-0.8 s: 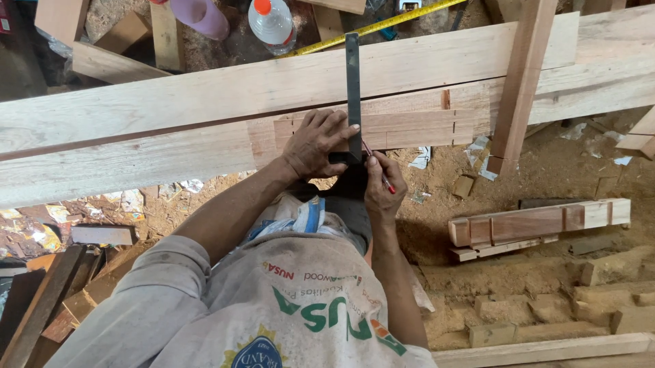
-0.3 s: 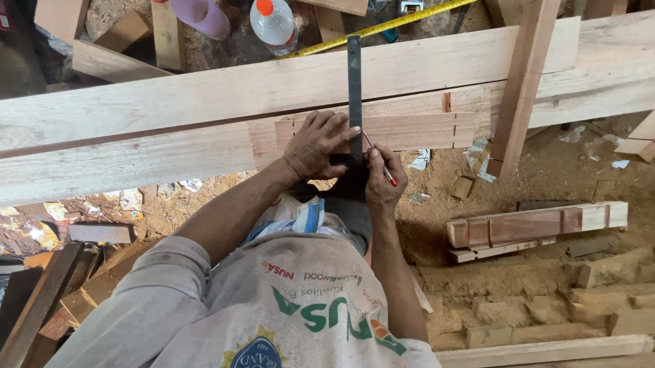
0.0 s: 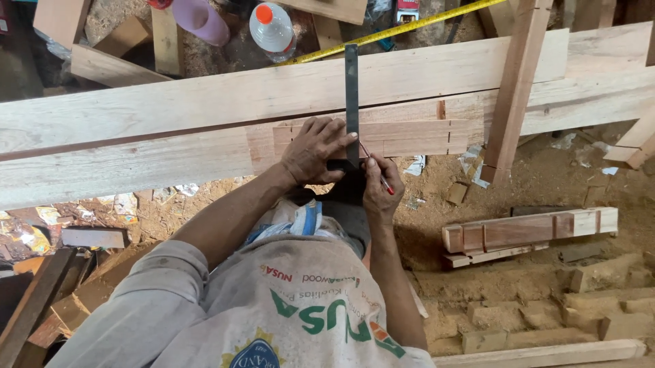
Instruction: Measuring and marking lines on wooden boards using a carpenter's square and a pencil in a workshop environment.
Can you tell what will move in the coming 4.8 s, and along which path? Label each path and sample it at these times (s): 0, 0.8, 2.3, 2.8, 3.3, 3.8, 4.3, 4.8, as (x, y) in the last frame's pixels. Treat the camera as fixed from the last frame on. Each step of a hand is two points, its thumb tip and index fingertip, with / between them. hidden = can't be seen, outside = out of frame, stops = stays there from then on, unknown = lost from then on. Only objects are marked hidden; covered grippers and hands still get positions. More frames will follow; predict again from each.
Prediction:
black carpenter's square: (352, 112) (355, 105) (353, 112) (352, 110) (353, 108) (352, 109) (370, 109) (377, 110)
red pencil: (378, 171) (384, 161) (388, 157) (380, 153) (383, 157) (403, 177) (389, 172) (398, 171)
left hand: (342, 172)/(358, 134) (345, 175)/(360, 139) (346, 174)/(360, 137) (344, 171)/(357, 134) (345, 170)/(360, 132) (342, 170)/(358, 131) (359, 169)/(376, 131) (368, 170)/(384, 131)
right hand: (371, 157)/(372, 152) (377, 141)/(378, 135) (380, 142)/(381, 137) (370, 137)/(373, 133) (370, 144)/(370, 142) (385, 164)/(375, 177) (372, 165)/(373, 162) (379, 164)/(381, 158)

